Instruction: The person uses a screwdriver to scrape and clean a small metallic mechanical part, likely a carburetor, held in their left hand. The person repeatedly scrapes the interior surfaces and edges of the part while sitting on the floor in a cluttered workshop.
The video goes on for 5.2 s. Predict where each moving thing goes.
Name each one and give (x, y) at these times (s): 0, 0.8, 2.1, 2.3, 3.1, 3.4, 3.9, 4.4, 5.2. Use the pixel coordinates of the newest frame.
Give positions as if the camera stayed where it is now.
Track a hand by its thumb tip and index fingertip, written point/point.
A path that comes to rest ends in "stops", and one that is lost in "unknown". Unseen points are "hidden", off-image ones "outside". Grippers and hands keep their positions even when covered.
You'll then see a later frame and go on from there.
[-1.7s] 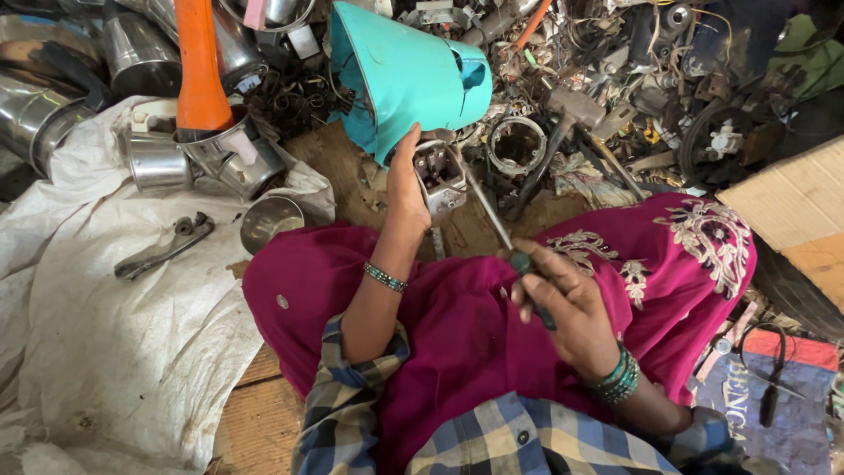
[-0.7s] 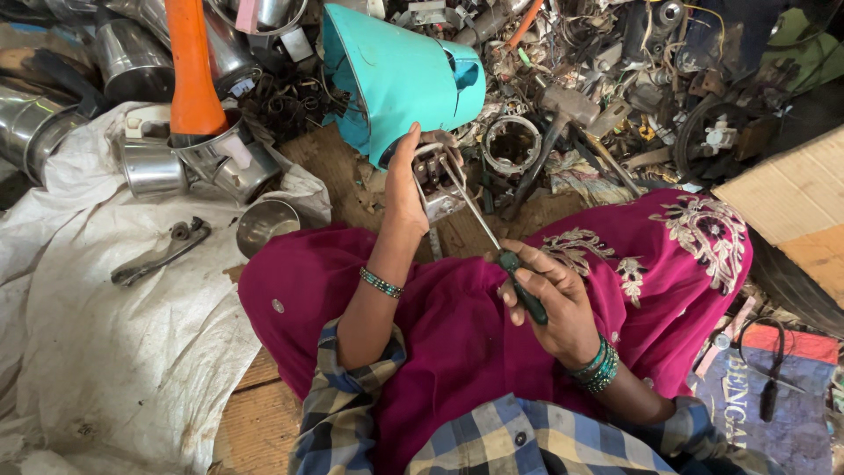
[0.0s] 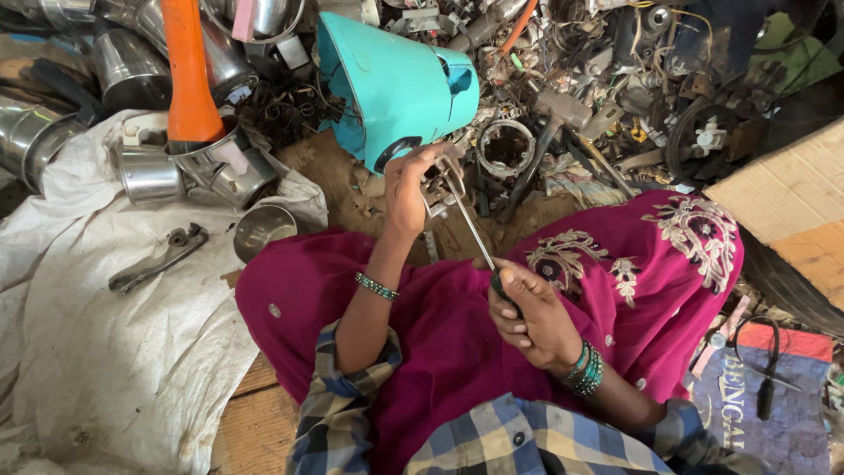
long screwdriver with dark green handle: (487, 257) (493, 248) (507, 249) (505, 248) (503, 248) (503, 248) (496, 257) (494, 252) (507, 226)
left hand: (426, 154)/(454, 145) (424, 158)/(458, 151) (413, 144)/(448, 145) (415, 144)/(449, 147) (411, 143)/(448, 146) (414, 146)/(449, 148) (426, 156)/(455, 147) (416, 154)/(450, 146) (417, 149)/(447, 143)
right hand: (507, 275)/(481, 269) (499, 277)/(500, 251) (519, 278)/(513, 246) (515, 275)/(509, 244) (515, 276)/(508, 244) (515, 278)/(509, 245) (521, 270)/(493, 273) (519, 266)/(496, 264) (516, 254)/(526, 231)

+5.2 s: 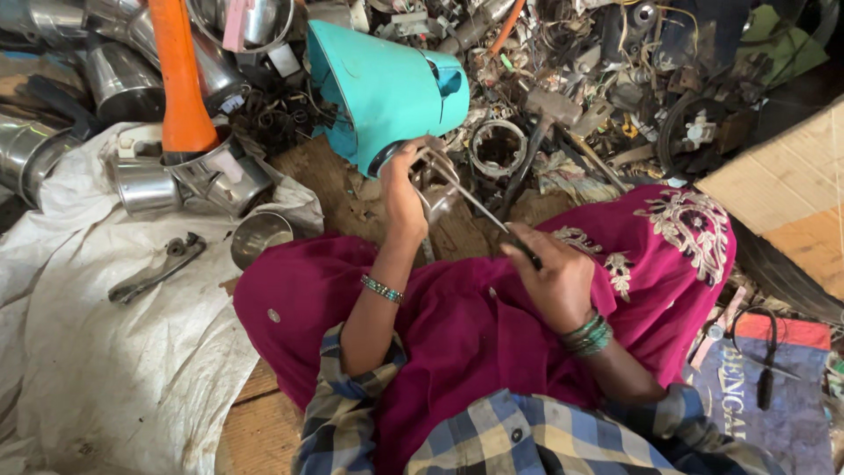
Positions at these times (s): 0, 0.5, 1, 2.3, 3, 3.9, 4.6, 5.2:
long screwdriver with dark green handle: (498, 224) (490, 258) (485, 259) (484, 257) (484, 256) (495, 253) (481, 257) (481, 234)
left hand: (407, 151)/(436, 144) (405, 143)/(442, 150) (409, 146)/(443, 153) (409, 144)/(446, 153) (420, 152)/(449, 147) (402, 155)/(447, 148) (393, 147)/(442, 149) (388, 154)/(429, 143)
right hand: (508, 251)/(517, 228) (514, 268)/(492, 273) (506, 269)/(488, 275) (506, 269)/(488, 276) (506, 275)/(488, 278) (513, 273)/(500, 252) (490, 290)/(480, 254) (500, 261)/(491, 229)

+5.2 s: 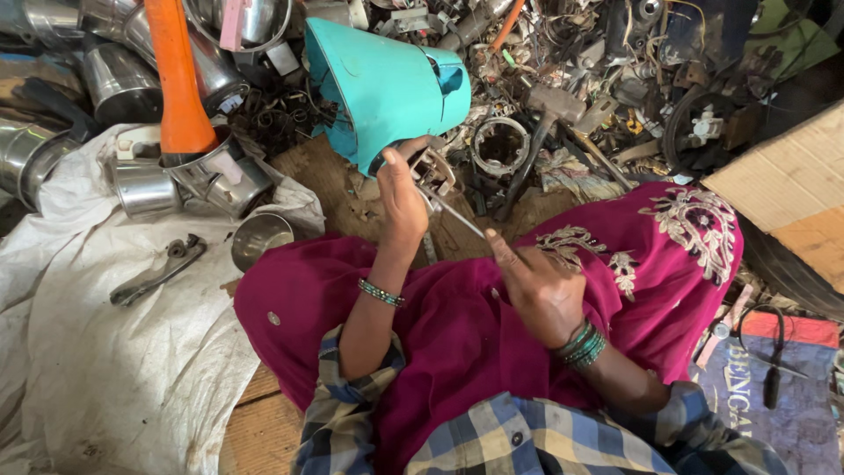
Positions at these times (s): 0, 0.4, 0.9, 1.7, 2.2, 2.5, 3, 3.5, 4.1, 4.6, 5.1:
small metal motor bracket part: (433, 177) (433, 184) (453, 191) (485, 166) (485, 167) (484, 167) (430, 170) (426, 178) stops
long screwdriver with dark green handle: (481, 234) (548, 215) (481, 176) (519, 161) (519, 162) (526, 165) (502, 182) (482, 221) (494, 218) (588, 239) (500, 210)
left hand: (386, 153)/(428, 141) (381, 138)/(433, 143) (408, 136)/(464, 158) (490, 175)/(446, 132) (486, 175)/(446, 137) (488, 204)/(465, 123) (386, 140)/(435, 131) (371, 144)/(387, 142) (370, 144)/(386, 140) (365, 138)/(419, 128) (369, 144)/(402, 131)
right hand: (500, 260)/(491, 229) (530, 238)/(534, 227) (459, 217)/(491, 165) (506, 188)/(495, 187) (500, 194)/(493, 189) (527, 179)/(504, 191) (504, 209)/(508, 170) (508, 241)/(506, 216) (513, 235)/(518, 206) (563, 243)/(586, 206) (522, 237)/(514, 219)

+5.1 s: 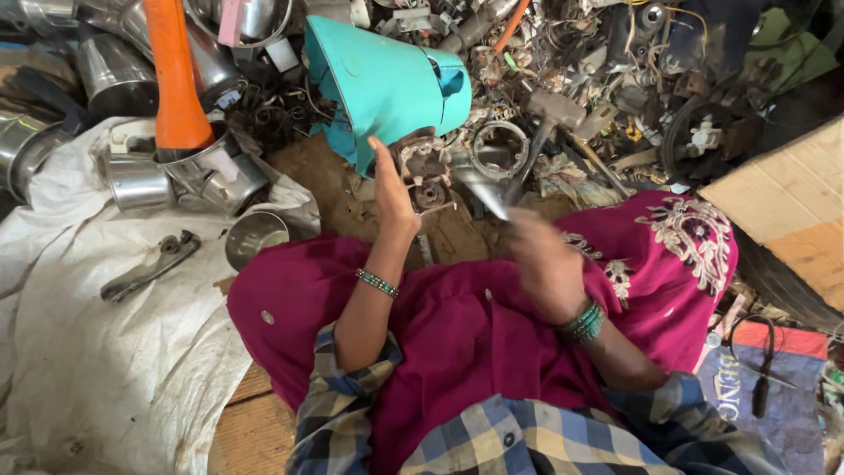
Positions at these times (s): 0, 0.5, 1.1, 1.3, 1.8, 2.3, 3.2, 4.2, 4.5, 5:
small metal motor bracket part: (426, 177) (425, 177) (453, 180) (480, 159) (461, 173) (433, 166) (414, 162) stops
long screwdriver with dark green handle: (501, 211) (491, 222) (487, 175) (527, 129) (481, 216) (510, 177) (482, 199) (478, 211) stops
left hand: (370, 141)/(403, 129) (376, 142)/(388, 140) (416, 149)/(458, 157) (435, 151)/(461, 147) (423, 159)/(442, 140) (409, 143)/(426, 131) (384, 126)/(420, 130) (383, 131)/(412, 127) (389, 130)/(413, 135) (387, 132)/(412, 136)
right hand: (523, 239)/(515, 221) (508, 251)/(505, 225) (471, 196)/(492, 172) (518, 152)/(522, 149) (478, 205)/(473, 200) (519, 199)/(516, 172) (493, 217)/(489, 194) (494, 220)/(478, 216) (484, 228)/(468, 224) (481, 228)/(467, 221)

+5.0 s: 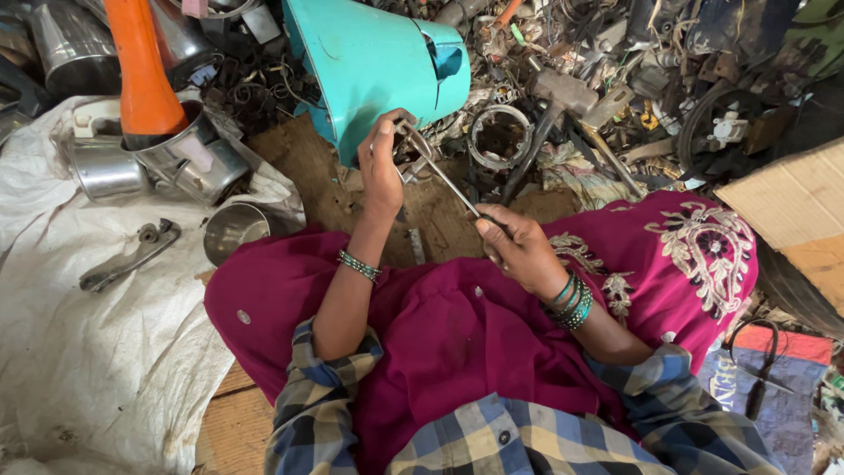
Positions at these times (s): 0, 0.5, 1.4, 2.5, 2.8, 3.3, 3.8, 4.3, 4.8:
left hand: (385, 121)/(412, 124) (388, 119)/(409, 115) (355, 110)/(407, 118) (362, 112)/(406, 114) (357, 113)/(389, 102) (360, 113)/(406, 113) (360, 113)/(408, 114) (372, 118)/(410, 117) (380, 118)/(406, 118)
right hand: (482, 225)/(467, 217) (476, 224)/(482, 201) (501, 220)/(490, 194) (496, 222)/(486, 197) (497, 221)/(487, 196) (497, 222)/(487, 199) (497, 223)/(486, 198) (505, 213)/(485, 204) (481, 221)/(466, 228)

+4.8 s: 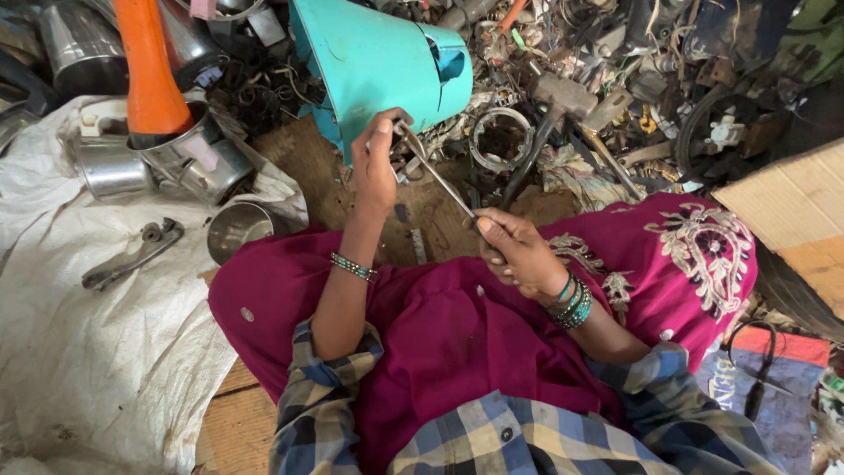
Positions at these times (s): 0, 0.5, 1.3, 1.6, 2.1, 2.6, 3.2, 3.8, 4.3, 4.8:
small metal motor bracket part: (409, 149) (404, 144) (406, 154) (401, 159) (405, 169) (415, 171) (434, 194) stops
long screwdriver with dark green handle: (468, 211) (467, 209) (552, 161) (530, 168) (523, 185) stops
short screwdriver with green handle: (473, 185) (473, 185) (473, 185) (473, 185) (473, 188) (504, 206) (483, 231) stops
left hand: (384, 121)/(409, 121) (380, 115)/(406, 116) (371, 115)/(399, 109) (367, 121)/(398, 114) (357, 125)/(411, 124) (382, 129)/(421, 132) (410, 144)/(447, 154) (410, 144)/(440, 155) (409, 144)/(440, 155) (407, 147)/(446, 160)
right hand: (483, 223)/(468, 231) (478, 224)/(465, 219) (541, 174)/(556, 158) (528, 182)/(539, 162) (473, 207)/(469, 186) (541, 225)/(513, 206) (503, 245)/(498, 219) stops

